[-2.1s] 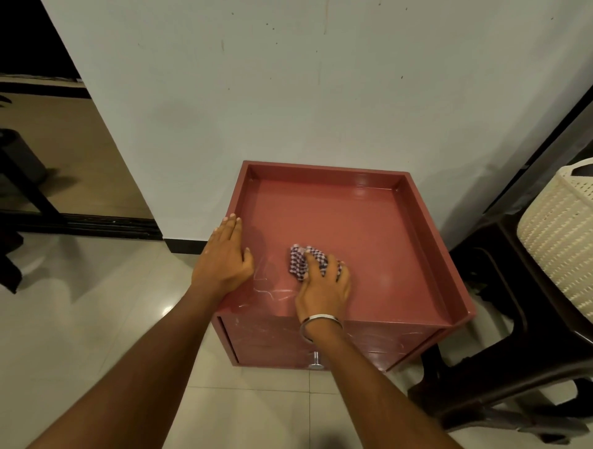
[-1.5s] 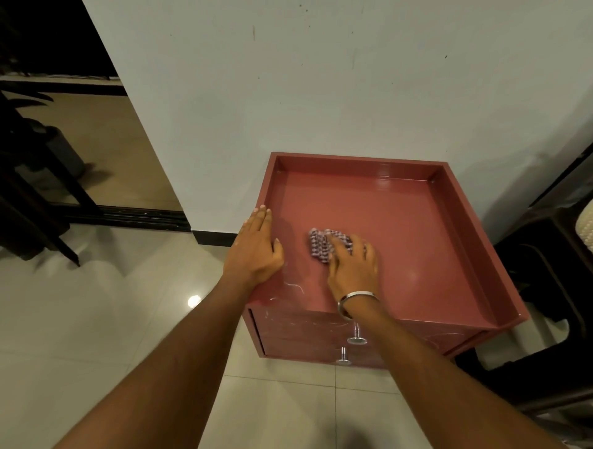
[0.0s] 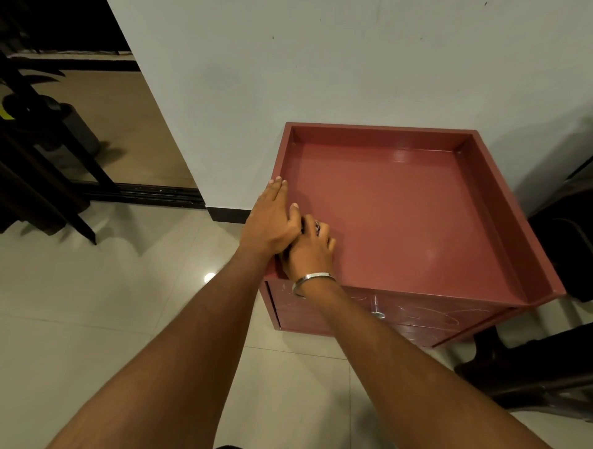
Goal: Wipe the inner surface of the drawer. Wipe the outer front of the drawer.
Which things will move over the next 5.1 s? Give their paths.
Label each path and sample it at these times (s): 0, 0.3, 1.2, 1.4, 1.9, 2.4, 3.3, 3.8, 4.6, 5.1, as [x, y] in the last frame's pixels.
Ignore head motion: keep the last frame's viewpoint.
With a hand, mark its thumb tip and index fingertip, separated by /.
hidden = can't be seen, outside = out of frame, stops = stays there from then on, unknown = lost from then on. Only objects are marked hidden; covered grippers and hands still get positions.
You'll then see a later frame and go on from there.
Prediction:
purple and white checkered cloth: [305, 237] [297, 246] [328, 260] [350, 259] [314, 261] [284, 270] [298, 277] [319, 288] [332, 296] [339, 308]
left hand: [294, 203]/[283, 179] [295, 203]/[283, 178] [294, 205]/[283, 179] [295, 206]/[284, 179] [293, 204]/[281, 179] [295, 204]/[283, 179] [302, 225]/[304, 199] [314, 243]/[311, 214] [318, 251]/[312, 219] [316, 250]/[310, 219]
right hand: [284, 242]/[294, 214] [280, 251]/[288, 228] [327, 266]/[324, 251] [349, 265]/[347, 251] [307, 273]/[307, 258] [277, 283]/[273, 265] [290, 292]/[282, 278] [314, 312]/[304, 292] [319, 304]/[307, 300] [329, 319]/[321, 318]

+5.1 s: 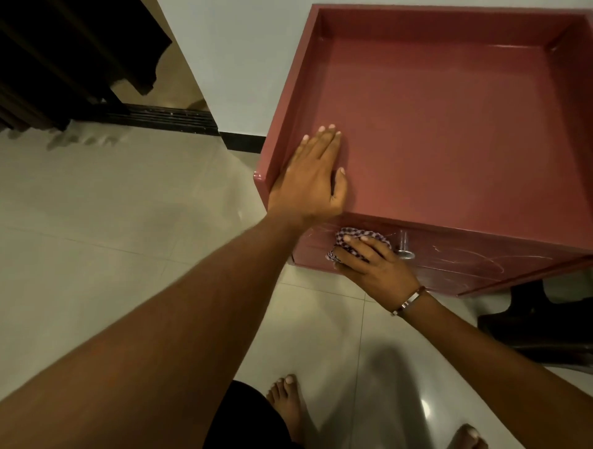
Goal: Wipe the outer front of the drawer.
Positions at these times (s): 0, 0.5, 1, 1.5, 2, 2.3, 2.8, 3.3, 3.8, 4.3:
purple and white checkered cloth: [359, 243] [370, 239] [362, 244] [327, 228] [344, 240] [338, 239] [324, 233] [306, 225] [314, 243] [360, 236]
left hand: [338, 171]/[333, 132] [340, 174]/[334, 130] [332, 162]/[332, 127] stops
right hand: [347, 255]/[338, 254] [359, 254]/[351, 248] [353, 262]/[357, 268] [320, 248]/[305, 246] [351, 260]/[339, 263] [337, 255]/[331, 259] [327, 255]/[317, 253] [304, 251]/[301, 252] [312, 261]/[320, 272] [372, 260]/[373, 266]

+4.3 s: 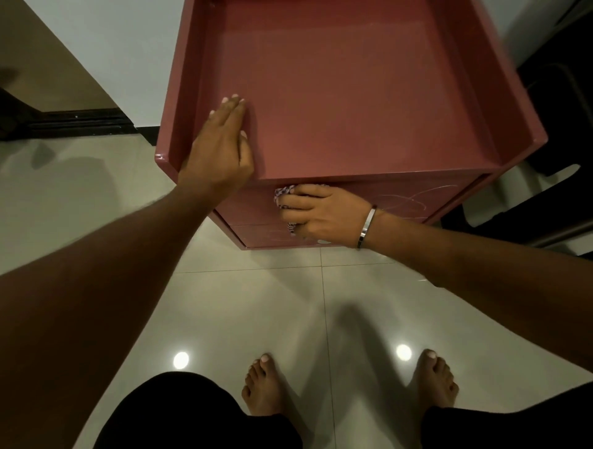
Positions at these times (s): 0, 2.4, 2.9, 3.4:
purple and white checkered cloth: [292, 204] hidden [407, 204] [413, 200]

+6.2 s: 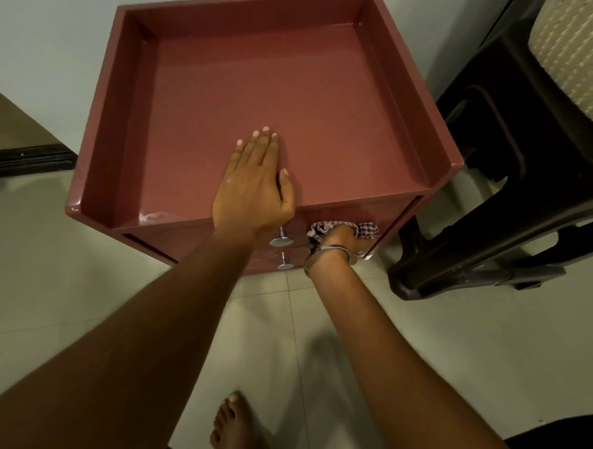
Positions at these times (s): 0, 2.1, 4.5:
purple and white checkered cloth: [341, 231] [338, 259] [214, 280]
left hand: [282, 170]/[269, 134] [280, 166]/[267, 127] [188, 179]/[176, 141]
right hand: [348, 236]/[354, 239] [343, 256]/[340, 255] [222, 273]/[227, 271]

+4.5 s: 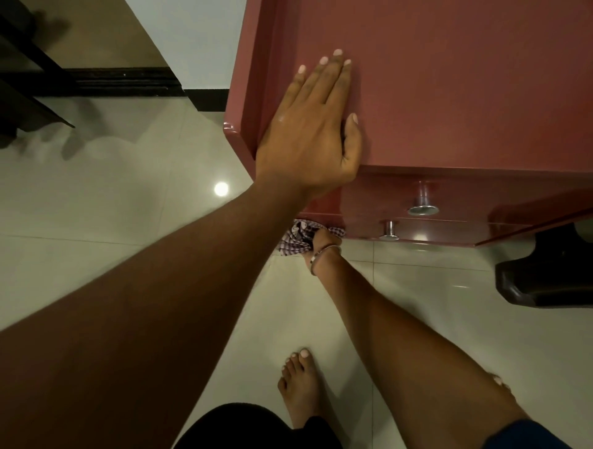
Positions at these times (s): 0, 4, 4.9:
purple and white checkered cloth: [304, 236] [400, 222] [523, 210]
left hand: [349, 113]/[338, 60] [353, 119]/[351, 51] [507, 134]/[504, 65]
right hand: [316, 231]/[317, 229] [415, 213]/[402, 209] [580, 197]/outside

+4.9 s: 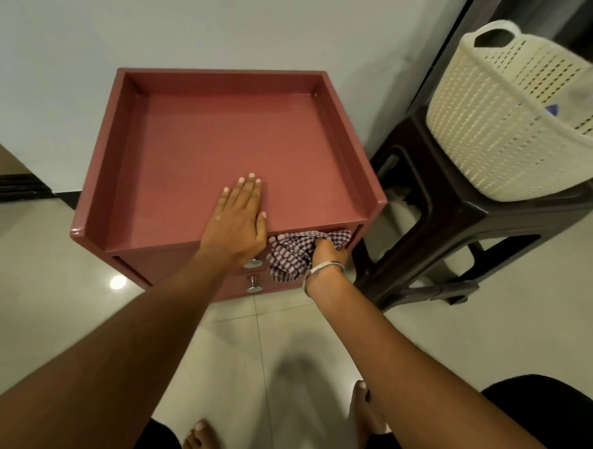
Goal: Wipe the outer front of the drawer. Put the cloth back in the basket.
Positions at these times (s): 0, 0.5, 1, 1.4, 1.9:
purple and white checkered cloth: [300, 252] [336, 216] [397, 142] outside hidden
left hand: [265, 213]/[257, 178] [314, 186]/[316, 172] [432, 124]/[382, 133] outside unknown
right hand: [317, 240]/[337, 241] [351, 202]/[377, 200] [417, 114]/[440, 47] unknown

